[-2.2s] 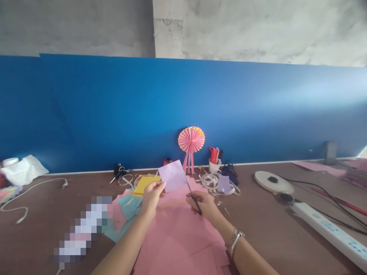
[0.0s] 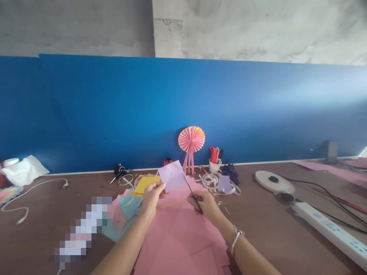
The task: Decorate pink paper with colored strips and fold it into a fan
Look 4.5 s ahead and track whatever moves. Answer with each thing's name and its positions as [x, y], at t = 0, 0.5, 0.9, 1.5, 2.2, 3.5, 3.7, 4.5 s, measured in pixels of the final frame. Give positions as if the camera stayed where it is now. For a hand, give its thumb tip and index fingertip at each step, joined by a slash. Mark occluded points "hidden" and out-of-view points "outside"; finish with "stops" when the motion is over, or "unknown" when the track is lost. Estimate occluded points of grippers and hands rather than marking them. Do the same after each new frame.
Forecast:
light purple paper sheet: [173, 176] [173, 177] [173, 177] [179, 183] [172, 176] [180, 184] stops
left hand: [167, 183]/[166, 186] [167, 183]/[166, 185] [167, 184]/[166, 186] [172, 188]/[170, 191] [167, 185]/[166, 186] [173, 190]/[172, 192] stops

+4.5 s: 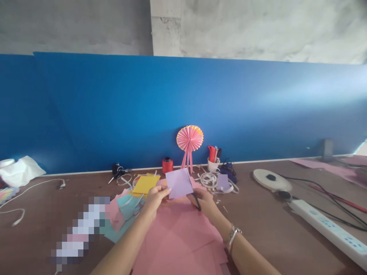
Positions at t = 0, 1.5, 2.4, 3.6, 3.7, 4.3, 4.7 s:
light purple paper sheet: [179, 183] [179, 183] [181, 187] [151, 181] stops
black-handled scissors: [196, 196] [195, 196] [197, 198] [210, 192] [210, 195] [207, 201] hidden
left hand: [172, 189]/[170, 192] [172, 189]/[171, 192] [174, 192]/[172, 196] [147, 189]/[147, 183] [147, 190]/[147, 184] [183, 257]/[188, 228] [184, 262]/[188, 230]
right hand: [187, 195]/[189, 198] [187, 194]/[191, 200] [191, 198]/[192, 198] [210, 193]/[211, 191] [212, 194]/[213, 193] [213, 197]/[208, 195] [200, 194]/[201, 192]

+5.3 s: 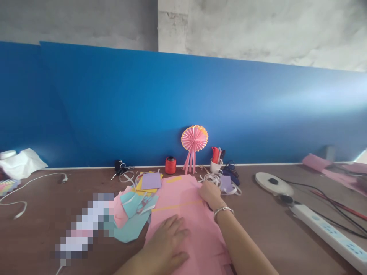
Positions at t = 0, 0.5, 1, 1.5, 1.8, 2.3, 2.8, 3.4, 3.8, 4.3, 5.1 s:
thin purple paper strip: hidden hidden [167, 202] [161, 205] [159, 207] [160, 211] stops
left hand: [184, 262]/[190, 233] [185, 262]/[190, 234] [158, 195]/[159, 192] [155, 204]/[155, 207] [150, 208]/[151, 211] [150, 210]/[149, 216] [149, 209]/[150, 215] [150, 209]/[151, 214] [150, 209]/[151, 214] [150, 209]/[151, 214] [147, 204]/[151, 206]
right hand: [203, 191]/[202, 189] [202, 188]/[199, 191] [181, 194]/[180, 198] [173, 204]/[169, 207] [170, 205]/[167, 203] stops

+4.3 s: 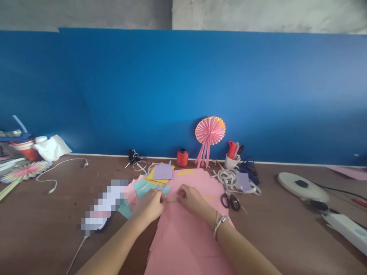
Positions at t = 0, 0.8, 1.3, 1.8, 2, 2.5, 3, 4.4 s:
thin purple paper strip: [171, 202] [171, 201] [173, 201] [175, 200] [176, 200] stops
left hand: [162, 199]/[163, 204] [159, 193]/[163, 196] [173, 220]/[176, 211] [177, 217]/[176, 205] [177, 217]/[177, 204] [179, 218]/[178, 204] [178, 219]/[178, 205] [166, 183]/[167, 176]
right hand: [183, 200]/[179, 195] [183, 199]/[179, 195] [183, 200]/[178, 195] [184, 200]/[181, 194] [185, 199]/[182, 194] [186, 200]/[183, 196] [196, 197]/[191, 195] [234, 204]/[228, 199]

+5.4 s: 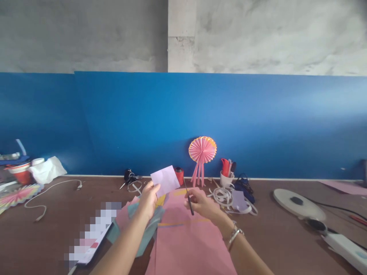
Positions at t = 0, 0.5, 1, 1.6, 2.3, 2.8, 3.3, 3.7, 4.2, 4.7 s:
left hand: [162, 184]/[163, 179] [165, 185]/[166, 181] [165, 185]/[166, 182] [165, 185]/[166, 183] [166, 184]/[167, 183] [165, 185]/[165, 185] [165, 185]/[165, 185] [165, 186]/[165, 185] [164, 187]/[162, 188] [164, 187]/[162, 188]
right hand: [185, 203]/[186, 200] [178, 205]/[182, 204] stops

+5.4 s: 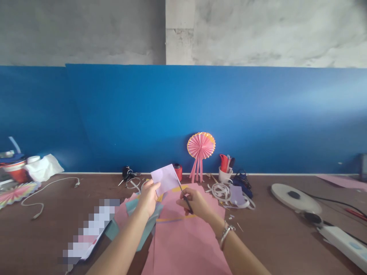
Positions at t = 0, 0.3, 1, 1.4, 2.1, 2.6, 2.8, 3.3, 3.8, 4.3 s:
light purple paper sheet: [165, 180] [165, 179] [166, 180] [170, 184] [172, 185] [172, 186] [172, 186] [171, 187] [165, 196] [166, 198]
black-handled scissors: [185, 198] [185, 197] [185, 197] [187, 196] [188, 195] [188, 196] [188, 196] [188, 195] [182, 205] [181, 205]
thin purple paper strip: hidden hidden hidden hidden hidden hidden hidden [183, 181] [174, 194] [174, 194]
left hand: [162, 183]/[160, 184] [162, 183]/[160, 184] [163, 184]/[161, 184] [167, 186]/[167, 182] [169, 188]/[169, 185] [169, 188]/[169, 183] [169, 188]/[169, 183] [167, 189]/[167, 185] [164, 185]/[163, 184] [164, 186]/[164, 190]
right hand: [179, 203]/[183, 202] [179, 203]/[183, 202] [179, 201]/[182, 202] [178, 197]/[182, 197] [179, 198]/[182, 197] [180, 197]/[182, 197] [180, 197]/[183, 198] [183, 198]/[186, 200] [185, 213]/[185, 213] [186, 210]/[184, 202]

